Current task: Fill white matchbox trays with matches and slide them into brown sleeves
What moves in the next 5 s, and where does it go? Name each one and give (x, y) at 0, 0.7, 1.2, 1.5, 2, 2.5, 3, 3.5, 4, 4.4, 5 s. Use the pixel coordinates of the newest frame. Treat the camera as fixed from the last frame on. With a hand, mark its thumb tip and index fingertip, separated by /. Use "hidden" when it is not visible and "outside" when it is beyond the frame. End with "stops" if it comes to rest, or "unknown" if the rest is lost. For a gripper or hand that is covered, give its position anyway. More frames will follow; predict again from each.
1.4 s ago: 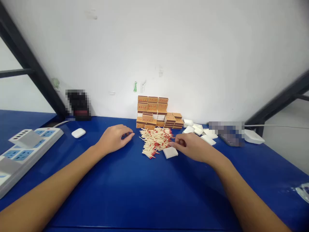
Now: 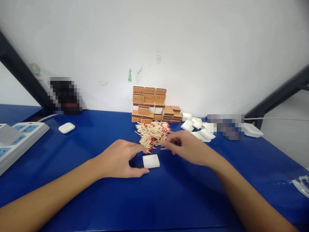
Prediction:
left hand: (147, 170)/(148, 155) (149, 173)/(147, 161) (149, 170)/(147, 160) (149, 172)/(148, 159) (148, 172)/(148, 162) (149, 171)/(149, 161) stops
right hand: (163, 144)/(172, 153) (167, 148)/(169, 152) (156, 164)/(159, 167) (156, 161)/(159, 166) (169, 146)/(167, 146) (163, 148)/(167, 149) (165, 147)/(170, 150) (177, 150)/(177, 150) (181, 150)/(182, 151) (174, 146)/(175, 149) (166, 148)/(169, 151)

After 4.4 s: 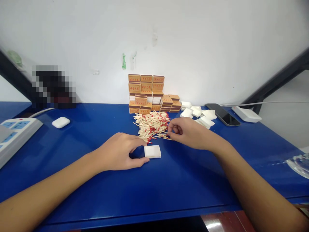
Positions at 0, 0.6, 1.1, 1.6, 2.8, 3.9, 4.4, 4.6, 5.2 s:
small bunch of red-tipped matches: hidden (161, 136) (157, 141) (154, 152) (154, 152) hidden hidden hidden hidden
red-tipped match: hidden hidden hidden hidden (167, 139) (154, 152) (152, 151) (151, 152) hidden
left hand: (147, 158)/(147, 149) (147, 158)/(148, 148) (147, 157)/(148, 148) (147, 158)/(146, 150) (147, 157)/(146, 150) (148, 159)/(147, 151) (148, 159)/(145, 152) (148, 158)/(143, 153) (148, 159)/(144, 154)
right hand: (172, 134)/(174, 136) (164, 137)/(168, 139) (160, 143)/(162, 143) (157, 143)/(158, 145) (173, 142)/(175, 143) (164, 150)/(164, 152) (157, 150)/(159, 153) (155, 150)/(157, 153) (152, 153)/(155, 155)

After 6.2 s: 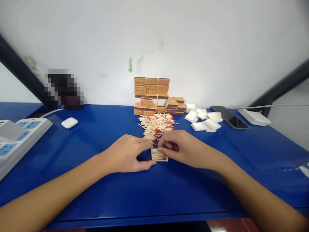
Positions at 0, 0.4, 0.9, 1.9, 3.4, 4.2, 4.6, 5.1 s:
white matchbox tray: (159, 155) (160, 156) (159, 155) (162, 163) (159, 153) (159, 153) (159, 153) (160, 157)
left hand: (154, 161)/(150, 154) (154, 161)/(152, 154) (154, 161)/(150, 155) (155, 171)/(150, 162) (153, 159)/(149, 153) (154, 159)/(150, 153) (153, 159)/(151, 152) (154, 164)/(151, 156)
right hand: (162, 148)/(164, 153) (167, 141)/(167, 143) (164, 150)/(165, 154) (152, 141)/(152, 142) (163, 151)/(165, 153) (164, 149)/(167, 153) (161, 147)/(165, 151) (170, 147)/(173, 148)

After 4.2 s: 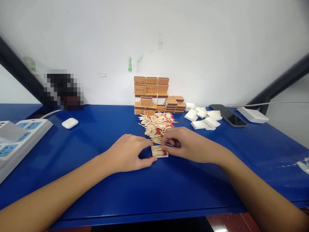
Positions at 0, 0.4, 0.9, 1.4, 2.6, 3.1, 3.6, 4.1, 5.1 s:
right hand: (165, 148)/(168, 151) (162, 146)/(165, 150) (170, 145)/(173, 147) (172, 132)/(174, 135) (165, 149)/(160, 153) (162, 143)/(163, 143) (165, 144)/(167, 146) (166, 152)/(170, 152) (166, 152)/(167, 154)

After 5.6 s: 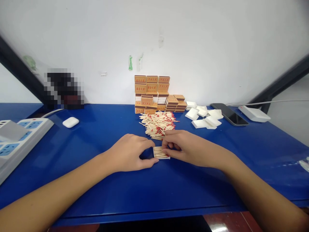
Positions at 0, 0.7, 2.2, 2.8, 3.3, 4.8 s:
right hand: (166, 150)/(169, 154) (167, 148)/(170, 152) (164, 138)/(167, 139) (170, 142)/(173, 144) (179, 144)/(185, 146) (166, 152)/(169, 153)

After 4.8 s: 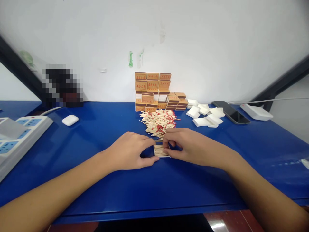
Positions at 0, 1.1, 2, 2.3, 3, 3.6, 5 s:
red-tipped match: (160, 141) (161, 143) (164, 147) (164, 147) (161, 149) (160, 149) hidden
right hand: (167, 150)/(169, 151) (165, 141)/(169, 145) (173, 143)/(175, 144) (176, 148)/(174, 148) (170, 149)/(172, 152) (167, 150)/(169, 152) (171, 136)/(173, 138)

